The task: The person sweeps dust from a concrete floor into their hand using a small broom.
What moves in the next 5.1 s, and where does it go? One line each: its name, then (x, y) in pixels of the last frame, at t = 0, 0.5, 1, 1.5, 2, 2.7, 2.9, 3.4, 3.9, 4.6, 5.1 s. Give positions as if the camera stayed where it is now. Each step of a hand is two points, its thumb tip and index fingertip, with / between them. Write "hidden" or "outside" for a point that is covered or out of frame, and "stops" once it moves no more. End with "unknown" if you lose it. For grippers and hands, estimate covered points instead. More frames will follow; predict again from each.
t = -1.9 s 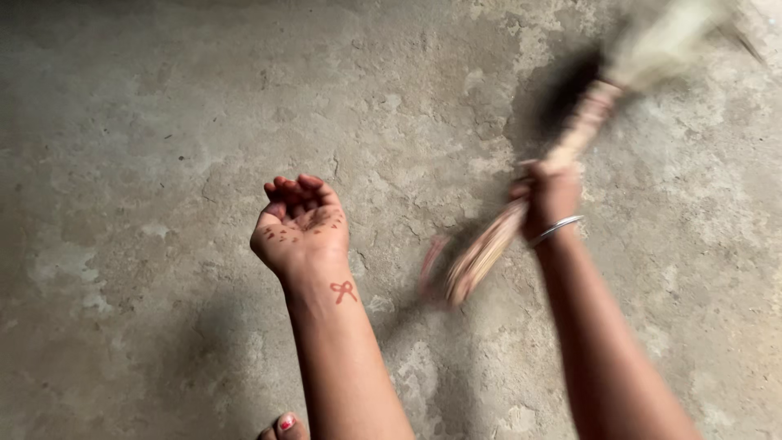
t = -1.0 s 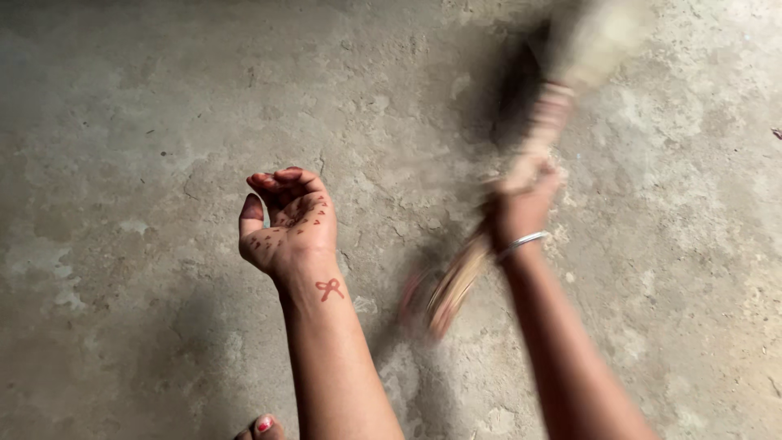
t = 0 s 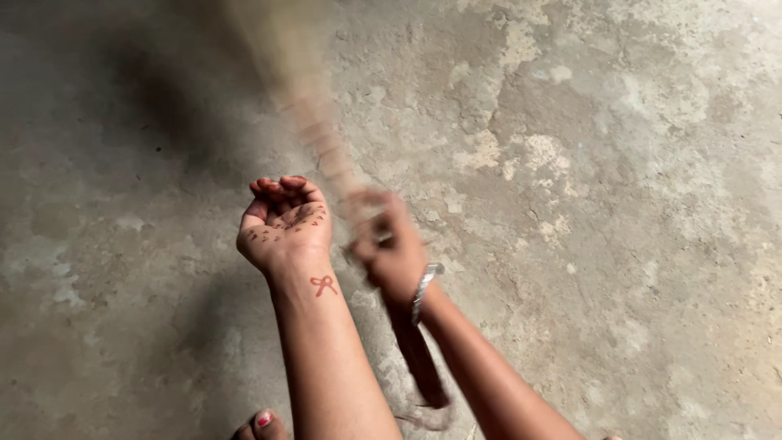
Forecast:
small straw hand broom: (318, 132) (602, 114) (226, 160) (427, 119) (240, 204) (259, 163) (421, 134) (250, 148) (534, 89) (551, 123) (269, 151)
left hand: (261, 195)/(252, 184) (251, 195)/(242, 183) (284, 187)/(281, 193) (450, 167)/(420, 148) (318, 200)/(260, 210) (328, 178)/(254, 148) (457, 193)/(431, 160) (319, 186)/(292, 174) (493, 168)/(495, 123) (514, 176)/(516, 143) (342, 192)/(302, 182)
right hand: (369, 232)/(379, 190) (562, 166)/(583, 156) (397, 190)/(390, 181) (484, 213)/(503, 181) (485, 209)/(504, 180) (484, 209)/(501, 179) (486, 215)/(503, 184) (484, 212)/(501, 181) (488, 217)/(504, 189) (491, 220)/(502, 200) (483, 210)/(500, 181)

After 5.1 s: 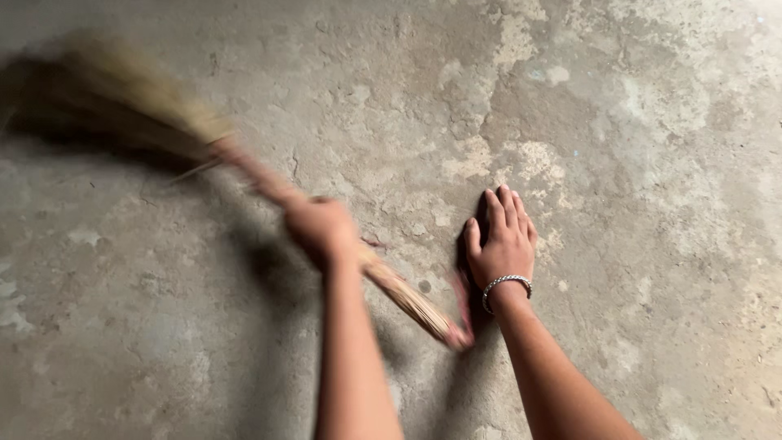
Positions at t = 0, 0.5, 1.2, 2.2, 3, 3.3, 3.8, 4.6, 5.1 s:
small straw hand broom: (238, 159) (429, 105) (481, 158) (326, 125) (355, 63) (308, 218) (461, 133) (473, 133) (559, 154)
left hand: (320, 203)/(276, 192) (443, 204)/(428, 168) (474, 227)/(451, 169) (401, 204)/(338, 168) (367, 127)/(373, 103) (330, 178)/(333, 160) (322, 176)/(323, 154) (332, 177)/(333, 154) (322, 177)/(320, 155)
right hand: (474, 221)/(492, 190) (481, 221)/(495, 190) (488, 210)/(500, 183) (625, 198)/(626, 177) (405, 251)/(408, 226) (414, 268)/(410, 252) (448, 239)/(442, 243) (454, 238)/(451, 237) (526, 212)/(531, 210)

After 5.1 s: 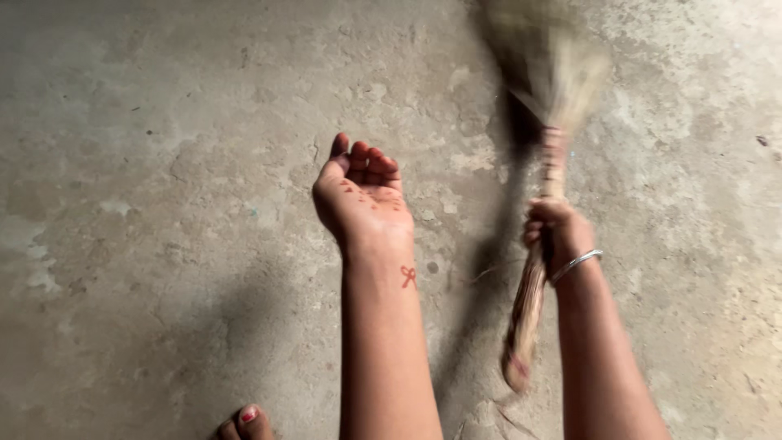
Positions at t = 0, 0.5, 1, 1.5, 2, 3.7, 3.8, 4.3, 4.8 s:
small straw hand broom: (553, 150) (309, 213) (590, 168) (420, 182) (339, 169) (433, 230) (445, 194) (571, 108) (591, 112)
left hand: (345, 156)/(344, 137) (367, 159)/(368, 139) (353, 157)/(354, 136) (339, 160)/(340, 142) (349, 158)/(349, 141) (413, 229)/(391, 203) (411, 238)/(391, 212) (407, 237)/(389, 205) (410, 240)/(393, 202)
right hand: (523, 203)/(528, 202) (392, 262)/(395, 257) (564, 193)/(537, 215) (459, 221)/(451, 210) (409, 251)/(411, 232) (505, 247)/(464, 236) (514, 219)/(470, 214) (567, 163)/(572, 168) (593, 159)/(593, 123)

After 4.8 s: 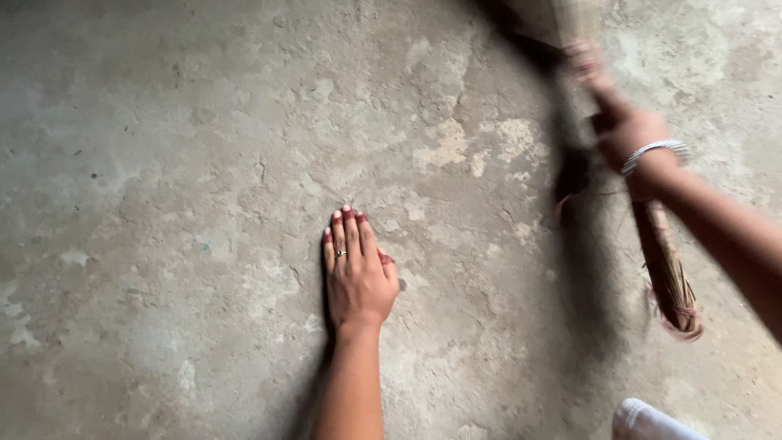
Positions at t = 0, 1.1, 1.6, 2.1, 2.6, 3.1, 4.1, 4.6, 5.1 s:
small straw hand broom: (589, 71) (414, 214) (674, 93) (556, 224) (394, 192) (627, 56) (364, 214) (676, 68) (413, 175)
left hand: (380, 251)/(356, 211) (358, 173)/(363, 142) (351, 198)/(376, 149) (430, 182)/(460, 138) (415, 133)/(423, 60) (369, 143)/(358, 75) (450, 170)/(462, 101) (365, 172)/(358, 105) (413, 201)/(421, 124)
right hand: (594, 129)/(593, 83) (468, 249)/(475, 223) (670, 149)/(654, 115) (608, 254)/(555, 246) (462, 237)/(433, 217) (590, 140)/(601, 77) (448, 254)/(417, 234) (625, 141)/(637, 82) (476, 216)/(428, 197)

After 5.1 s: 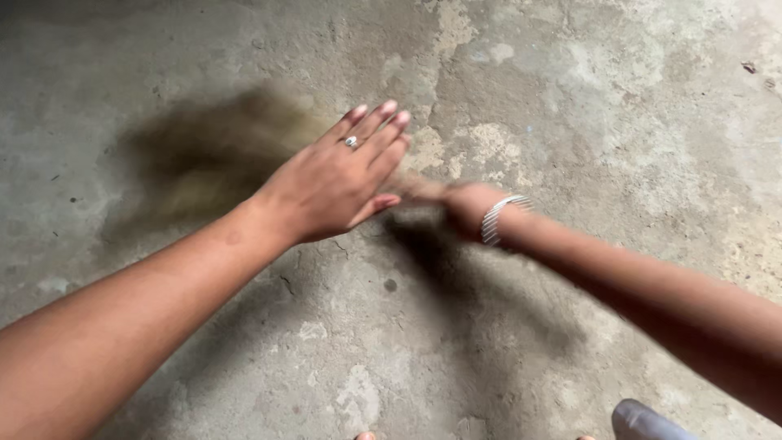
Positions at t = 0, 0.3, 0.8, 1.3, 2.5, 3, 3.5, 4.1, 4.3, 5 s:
small straw hand broom: (397, 182) (616, 70) (477, 183) (469, 226) (661, 103) (704, 122) (637, 170) (377, 256) (578, 122) (424, 153)
left hand: (401, 201)/(403, 130) (357, 183)/(349, 118) (396, 230)/(400, 156) (424, 191)/(428, 103) (423, 185)/(437, 127) (407, 190)/(420, 125) (394, 195)/(412, 136) (429, 213)/(441, 132) (360, 202)/(378, 146) (360, 285)/(344, 211)
right hand: (460, 216)/(413, 202) (583, 138)/(597, 83) (525, 224)/(503, 206) (522, 269)/(484, 248) (665, 169)/(656, 146) (717, 172)/(702, 143) (666, 215)/(641, 186) (483, 266)/(437, 236) (619, 199)/(614, 149) (499, 232)/(482, 185)

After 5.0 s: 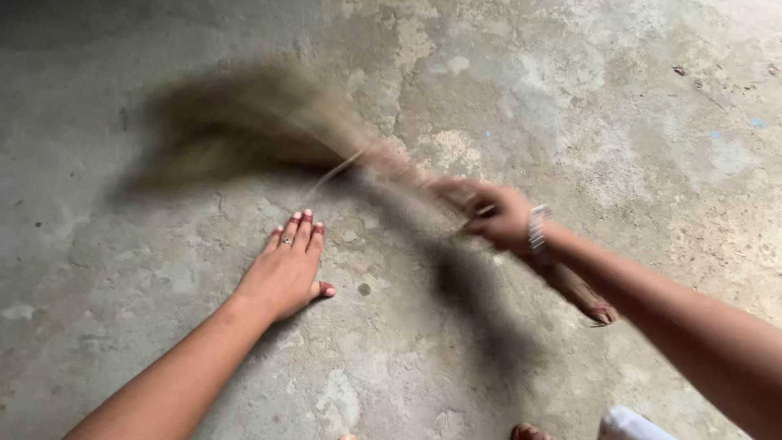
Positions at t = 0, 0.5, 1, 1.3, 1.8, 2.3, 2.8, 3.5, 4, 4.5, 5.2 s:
small straw hand broom: (389, 161) (374, 95) (521, 77) (322, 134) (526, 80) (224, 254) (522, 93) (557, 93) (312, 194) (345, 106) (521, 80)
left hand: (336, 292)/(316, 222) (324, 286)/(293, 208) stops
right hand: (463, 231)/(446, 189) (428, 217)/(423, 154) (529, 155)/(546, 102) (403, 234)/(392, 211) (531, 155)/(542, 99) (349, 278)/(332, 270) (504, 142)/(499, 109) (538, 145)/(529, 107) (436, 235)/(390, 231) (432, 224)/(420, 194) (508, 146)/(502, 97)

